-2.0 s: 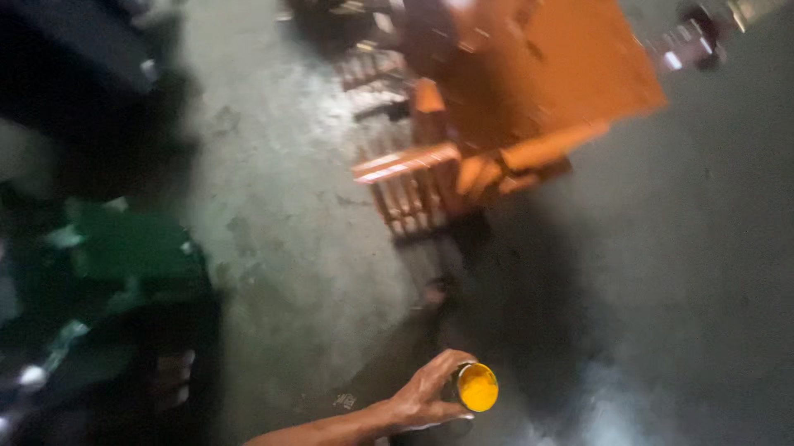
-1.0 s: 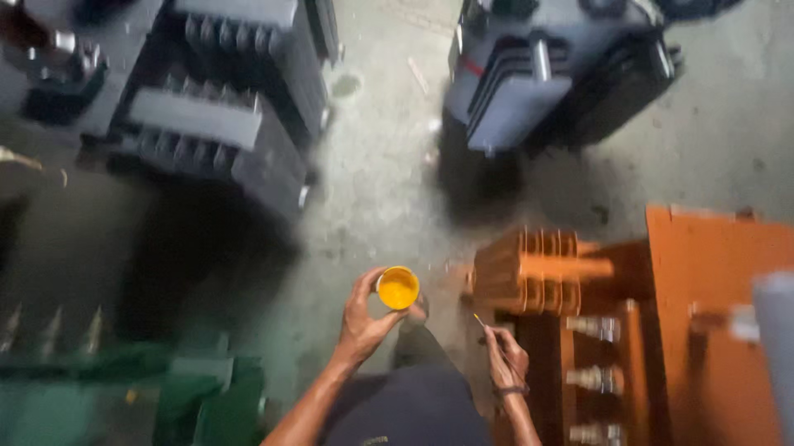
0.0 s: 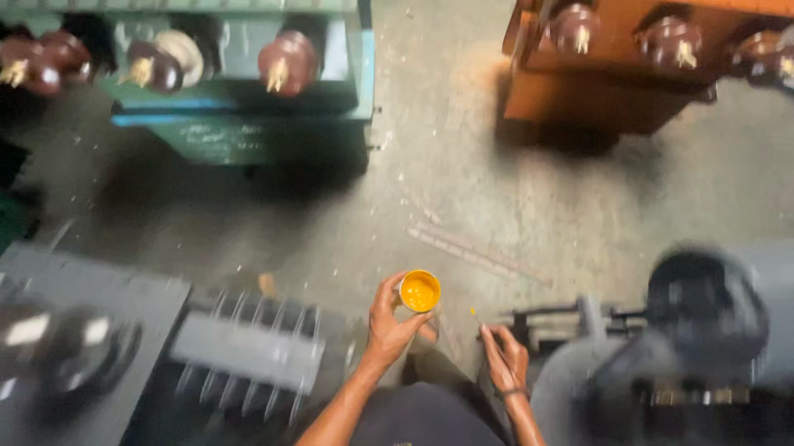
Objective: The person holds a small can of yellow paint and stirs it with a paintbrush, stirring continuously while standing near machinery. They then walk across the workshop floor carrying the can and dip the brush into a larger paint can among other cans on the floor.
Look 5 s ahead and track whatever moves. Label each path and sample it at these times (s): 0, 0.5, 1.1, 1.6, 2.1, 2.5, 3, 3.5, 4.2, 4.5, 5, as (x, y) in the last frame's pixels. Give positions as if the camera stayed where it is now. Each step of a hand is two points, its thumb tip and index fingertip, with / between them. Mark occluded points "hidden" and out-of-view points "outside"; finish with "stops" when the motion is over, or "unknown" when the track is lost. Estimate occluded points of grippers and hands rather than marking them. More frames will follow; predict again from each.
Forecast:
small can of yellow paint: (419, 292) (418, 80) outside outside outside outside outside outside outside outside outside
thin paintbrush: (489, 337) (500, 86) outside outside outside outside outside outside outside outside outside
left hand: (428, 315)/(406, 274) (428, 94)/(406, 69) outside outside outside outside outside outside outside outside outside
right hand: (486, 331)/(485, 333) (494, 80)/(495, 87) outside outside outside outside outside outside outside outside outside

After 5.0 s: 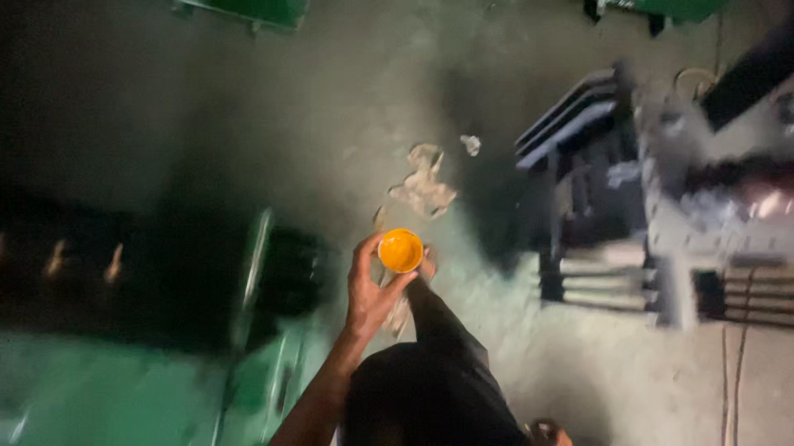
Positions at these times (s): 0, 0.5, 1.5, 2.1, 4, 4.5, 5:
small can of yellow paint: (399, 251) (391, 24) outside outside hidden hidden hidden
thin paintbrush: (535, 250) (536, 51) hidden hidden hidden hidden outside
left hand: (412, 274)/(381, 235) (406, 39)/(378, 11) outside outside unknown
right hand: (525, 396)/(542, 405) (513, 38)/(518, 41) outside outside outside outside outside

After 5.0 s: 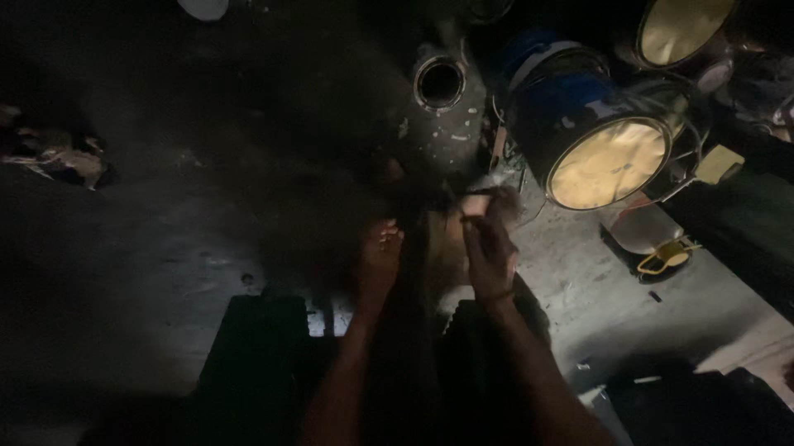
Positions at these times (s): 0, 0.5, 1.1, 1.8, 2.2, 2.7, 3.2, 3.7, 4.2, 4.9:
thin paintbrush: (469, 221) (472, 200) (475, 171) (406, 225) (356, 222) hidden hidden hidden hidden (439, 176)
open white and blue paint can: (439, 79) (439, 79) (430, 87) (309, 57) (322, 75) (377, 104) (395, 118) (406, 132) (411, 143) (425, 91)
left hand: (405, 222)/(398, 209) (446, 135)/(417, 88) (425, 148)/(411, 51) (302, 161)/(316, 50) (305, 157)/(341, 131) (342, 174)/(397, 176) (360, 188)/(418, 194) (377, 192)/(433, 201) (380, 200)/(433, 204) (413, 122)/(433, 57)
right hand: (467, 228)/(472, 219) (476, 243)/(483, 240) (475, 196)/(477, 183) (408, 261)/(404, 253) (347, 214)/(361, 200) (329, 191)/(346, 171) (354, 185)/(362, 178) (378, 202)/(382, 187) (408, 204)/(395, 199) (465, 211)/(438, 195)

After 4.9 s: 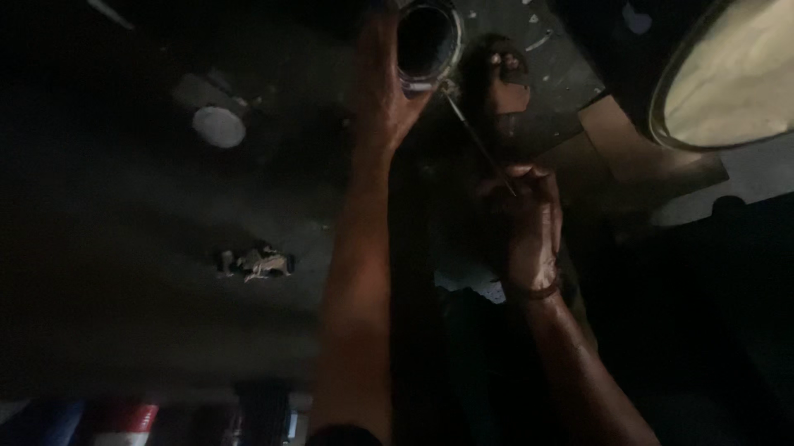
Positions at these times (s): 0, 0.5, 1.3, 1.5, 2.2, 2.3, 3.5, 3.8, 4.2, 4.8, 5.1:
thin paintbrush: (489, 156) (451, 155) (422, 170) (419, 167) (427, 175) (429, 176) (459, 144) (459, 145) (458, 146) (458, 149) (434, 178)
open white and blue paint can: (422, 41) (402, 42) (402, 42) (402, 42) (402, 42) (402, 42) (404, 48) (452, 64) (441, 70) (399, 36) (399, 36)
left hand: (445, 74)/outside (407, 111)/(420, 109) (393, 102)/(395, 109) (394, 105)/(399, 99) (407, 120)/(414, 112) (407, 120)/(417, 114) (377, 33)/outside (424, 60)/(421, 21) (430, 64)/(437, 30) (390, 74)/(394, 70) (410, 120)/(418, 112)
right hand: (545, 193)/(508, 172) (476, 190)/(475, 175) (427, 201)/(447, 176) (424, 202)/(445, 176) (434, 192)/(435, 189) (436, 191)/(439, 188) (471, 167)/(477, 159) (469, 76)/(485, 68) (459, 74)/(468, 63) (477, 172)/(472, 163) (441, 209)/(448, 200)

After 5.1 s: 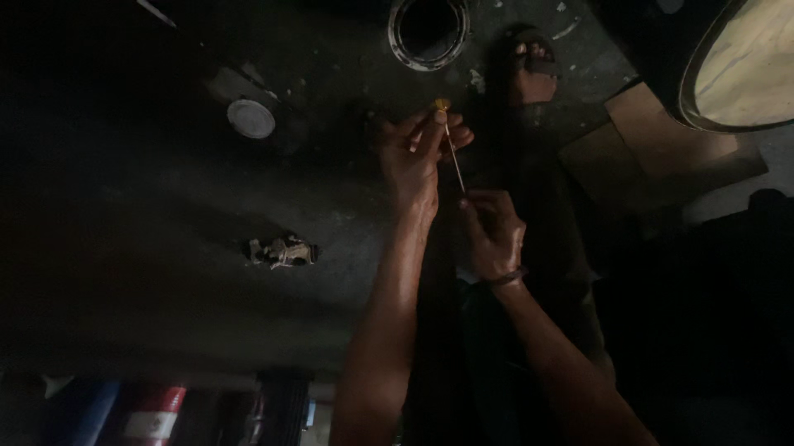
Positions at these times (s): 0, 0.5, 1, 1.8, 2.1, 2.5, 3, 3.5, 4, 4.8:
thin paintbrush: (458, 173) (439, 176) (440, 170) (441, 163) (440, 164) (445, 164) (442, 159) (436, 162) (442, 234) (735, 318)
left hand: (436, 116)/(443, 108) (421, 116)/(430, 108) (426, 110)/(433, 96) (428, 99)/(437, 89) (434, 101)/(435, 90) (444, 97)/(450, 88) (441, 97)/(444, 79) (429, 94)/(432, 81) (396, 148)/(417, 151) (573, 165)/(556, 171)
right hand: (464, 204)/(472, 195) (446, 199)/(453, 192) (448, 197)/(453, 188) (445, 192)/(455, 188) (444, 192)/(455, 188) (448, 191)/(456, 186) (445, 191)/(453, 187) (442, 190)/(451, 186) (454, 253)/(448, 240) (730, 348)/(725, 327)

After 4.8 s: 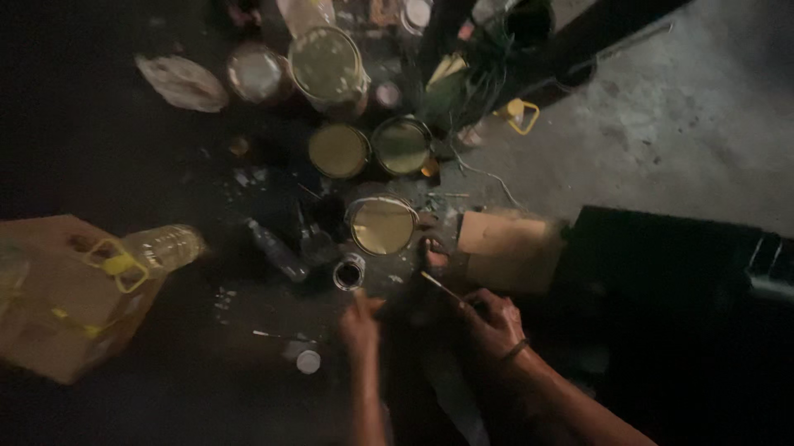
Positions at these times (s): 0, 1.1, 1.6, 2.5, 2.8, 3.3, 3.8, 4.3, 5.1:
thin paintbrush: (457, 297) (405, 351) (351, 434) (363, 407) (374, 383) (387, 380) (417, 340) (438, 311) (515, 5)
left hand: (363, 290)/(377, 295) (352, 329)/(349, 320) (296, 429)/(305, 412) (307, 417)/(318, 409) (319, 398)/(335, 377) (331, 369)/(352, 365) (366, 341)/(364, 318) (388, 298)/(379, 303) (453, 12)/(444, 20)
right hand: (463, 308)/(466, 303) (418, 363)/(419, 353) (363, 438)/(370, 418) (367, 404)/(369, 381) (374, 379)/(378, 357) (378, 379)/(394, 368) (422, 341)/(409, 317) (451, 324)/(439, 305) (543, 14)/(555, 1)

